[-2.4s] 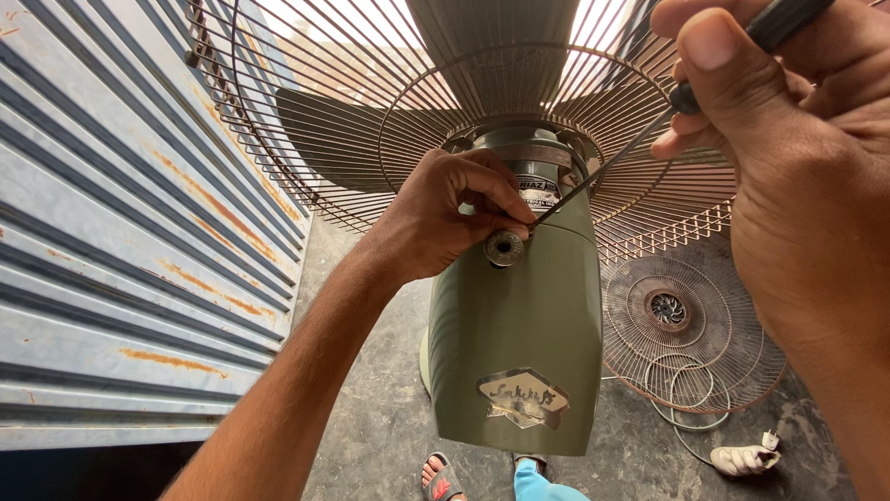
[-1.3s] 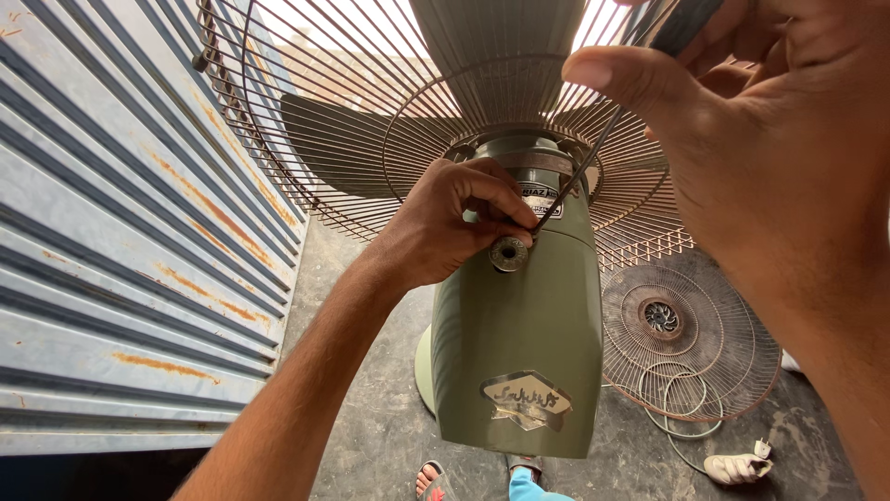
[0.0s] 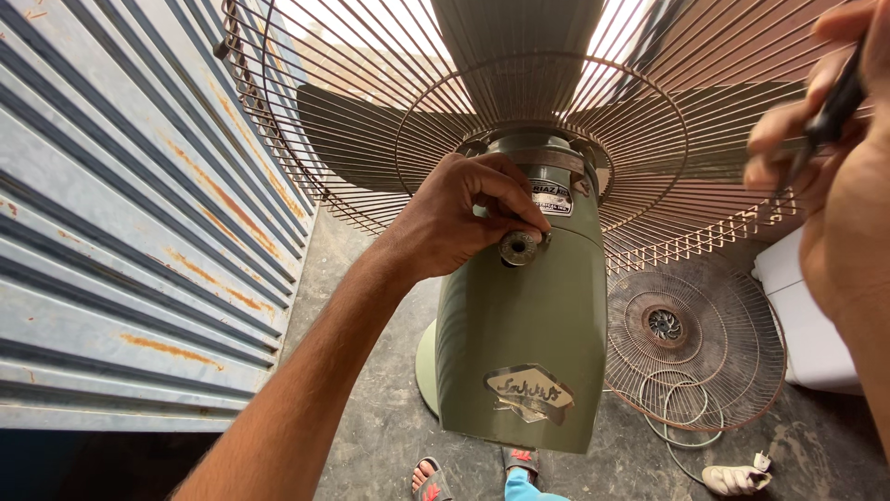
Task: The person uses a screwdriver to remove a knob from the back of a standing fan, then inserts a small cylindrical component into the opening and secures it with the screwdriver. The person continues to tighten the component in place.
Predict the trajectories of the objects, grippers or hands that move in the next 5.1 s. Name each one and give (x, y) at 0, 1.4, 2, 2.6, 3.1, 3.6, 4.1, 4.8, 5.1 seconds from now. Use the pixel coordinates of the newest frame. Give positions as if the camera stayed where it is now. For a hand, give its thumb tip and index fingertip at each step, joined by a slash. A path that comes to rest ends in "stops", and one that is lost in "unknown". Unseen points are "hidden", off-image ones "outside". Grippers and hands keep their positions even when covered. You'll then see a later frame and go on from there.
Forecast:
black-handled screwdriver: (826, 122) (624, 212) (597, 216) (568, 235) (579, 234) (606, 228) (594, 238) (593, 228) (602, 226)
small metal screw: (547, 237) (546, 218) (539, 220) (535, 226) (532, 230) (532, 230) (532, 230) (535, 225) (539, 226)
left hand: (531, 235)/(542, 226) (526, 219)/(537, 208) (528, 220)/(535, 209) (502, 210)/(463, 172) (503, 202)/(491, 168) (498, 210)/(489, 196) (506, 216)/(504, 206) (509, 236)/(528, 214) (533, 231)/(531, 210)
right hand: (867, 49)/(786, 99) (564, 222)/(568, 217) (554, 231)/(559, 214) (542, 223)/(552, 212) (545, 212)/(557, 206) (548, 225)/(552, 218) (548, 237)/(553, 224) stops

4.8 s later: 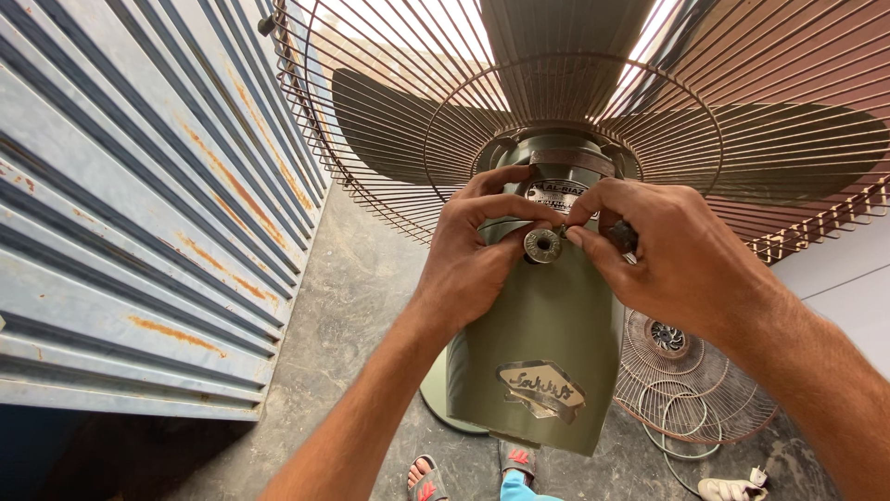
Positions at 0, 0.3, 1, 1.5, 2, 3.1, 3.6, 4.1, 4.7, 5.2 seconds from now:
black-handled screwdriver: (623, 238) (633, 238) (656, 228) (705, 205) (764, 112) (716, 105) (721, 105) (698, 119) (683, 131) (679, 108)
left hand: (535, 238)/(559, 217) (561, 235)/(561, 213) (564, 248)/(568, 217) (564, 243)/(567, 216) stops
right hand: (572, 244)/(574, 219) (577, 245)/(578, 224) (586, 244)/(598, 234) (720, 163)/(677, 172) (803, 57)/(754, 68) (725, 38)/(700, 44) (729, 36)/(702, 39) (684, 64)/(678, 46) (650, 110)/(648, 77) (672, 45)/(677, 28)

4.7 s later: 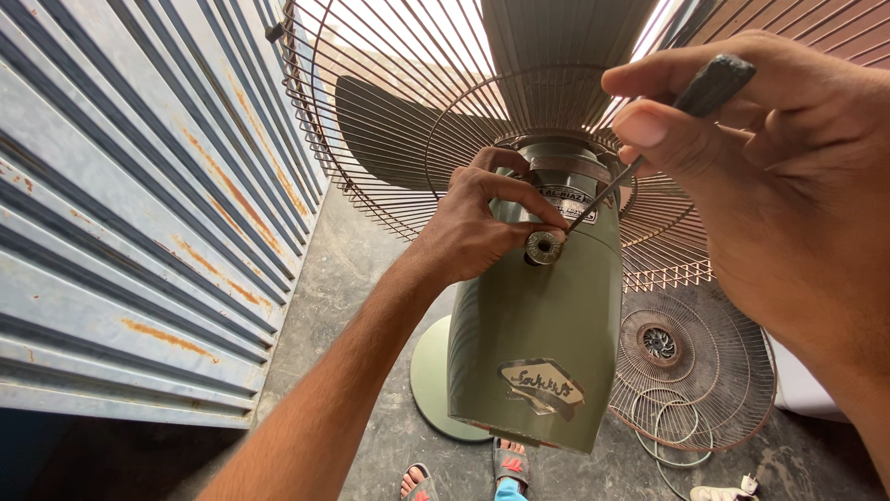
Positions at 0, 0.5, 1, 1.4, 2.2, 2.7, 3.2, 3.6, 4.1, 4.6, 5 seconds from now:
black-handled screwdriver: (659, 136) (657, 115) (669, 111) (663, 114) (661, 110) (652, 92) (654, 98) (646, 98) (664, 98) (630, 101) (632, 101)
right hand: (627, 118)/(626, 87) (648, 58)/(654, 41) (654, 58)/(686, 34) (661, 83)/(684, 63) (605, 75)/(674, 110) (668, 47)/(634, 33) (665, 57)/(681, 45) (629, 56)/(658, 29) (666, 37)/(661, 46) (625, 31)/(647, 40) (646, 65)/(666, 69)

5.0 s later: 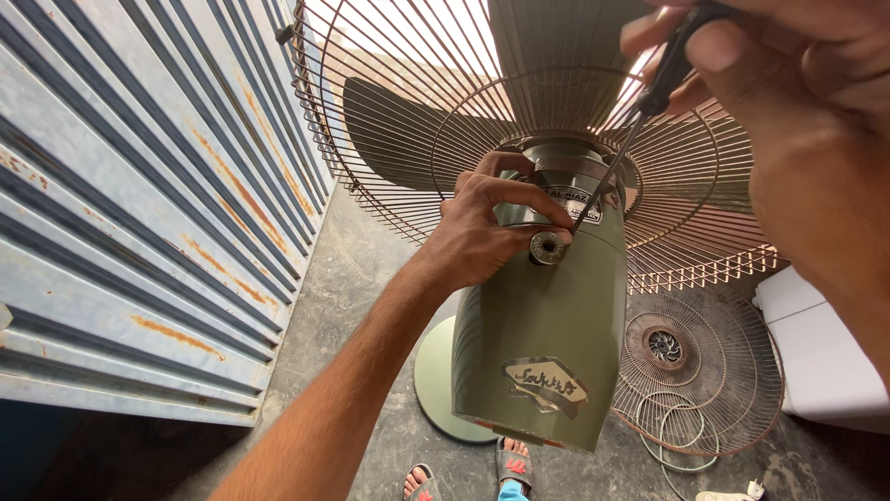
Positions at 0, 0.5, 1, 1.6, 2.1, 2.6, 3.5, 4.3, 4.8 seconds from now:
black-handled screwdriver: (649, 107) (657, 107) (651, 105) (663, 110) (669, 103) (702, 118) (672, 106) (677, 113) (651, 114)
right hand: (665, 70)/(685, 74) (711, 44)/(692, 37) (690, 36)/(686, 35) (703, 35)/(713, 48) (703, 53)/(710, 59) (701, 56)/(718, 38) (717, 48)/(720, 46) (701, 49)/(689, 41) (653, 54)/(671, 49)

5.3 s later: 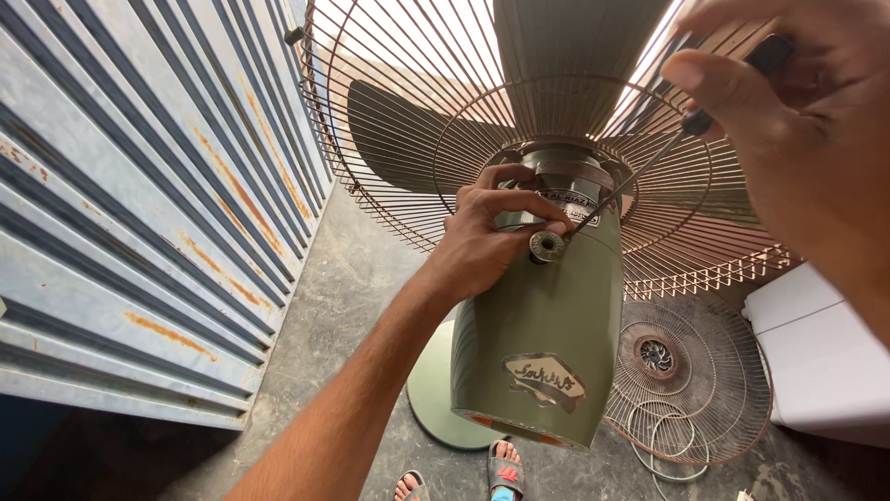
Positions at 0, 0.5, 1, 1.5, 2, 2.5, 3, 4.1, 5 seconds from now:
black-handled screwdriver: (693, 125) (673, 115) (651, 130) (683, 129) (674, 132) (691, 125) (700, 132) hidden outside
left hand: (564, 233)/(562, 222) (529, 225)/(548, 205) (526, 236)/(558, 218) (526, 233)/(559, 221) (528, 244)/(561, 222) (532, 241)/(565, 222) (532, 241)/(567, 227) (550, 235)/(551, 206) (427, 305)/(449, 301)
right hand: (683, 78)/(700, 74) (662, 57)/(647, 80) (633, 85)/(638, 89) (663, 71)/(676, 75) (675, 49)/(615, 57) (671, 56)/(658, 83) (690, 47)/(663, 79) (657, 282)/(628, 262) outside/(651, 499)

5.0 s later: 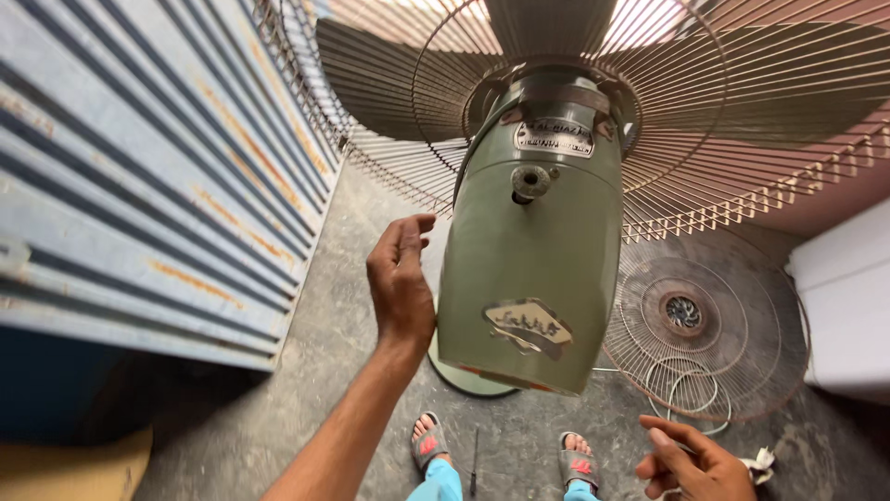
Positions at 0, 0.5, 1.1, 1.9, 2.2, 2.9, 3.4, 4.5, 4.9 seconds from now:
black-handled screwdriver: (474, 466) (474, 466) (474, 466) (474, 466) (459, 456) (464, 491) outside (607, 95) (591, 129)
left hand: (410, 216)/(436, 218) (385, 495)/(401, 464) outside (453, 468)/(461, 468) (472, 453)/(460, 447) (477, 448)/(480, 436) (471, 471)/(480, 454) (446, 294)/(427, 232) (453, 272)/(425, 230)
right hand: (658, 435)/(647, 428) (625, 400)/(612, 400) (511, 468)/(503, 459) (489, 441)/(477, 424) (486, 436)/(472, 427) (492, 452)/(475, 450) (507, 471)/(502, 466) (610, 59)/(615, 46) (632, 116)/(604, 101)

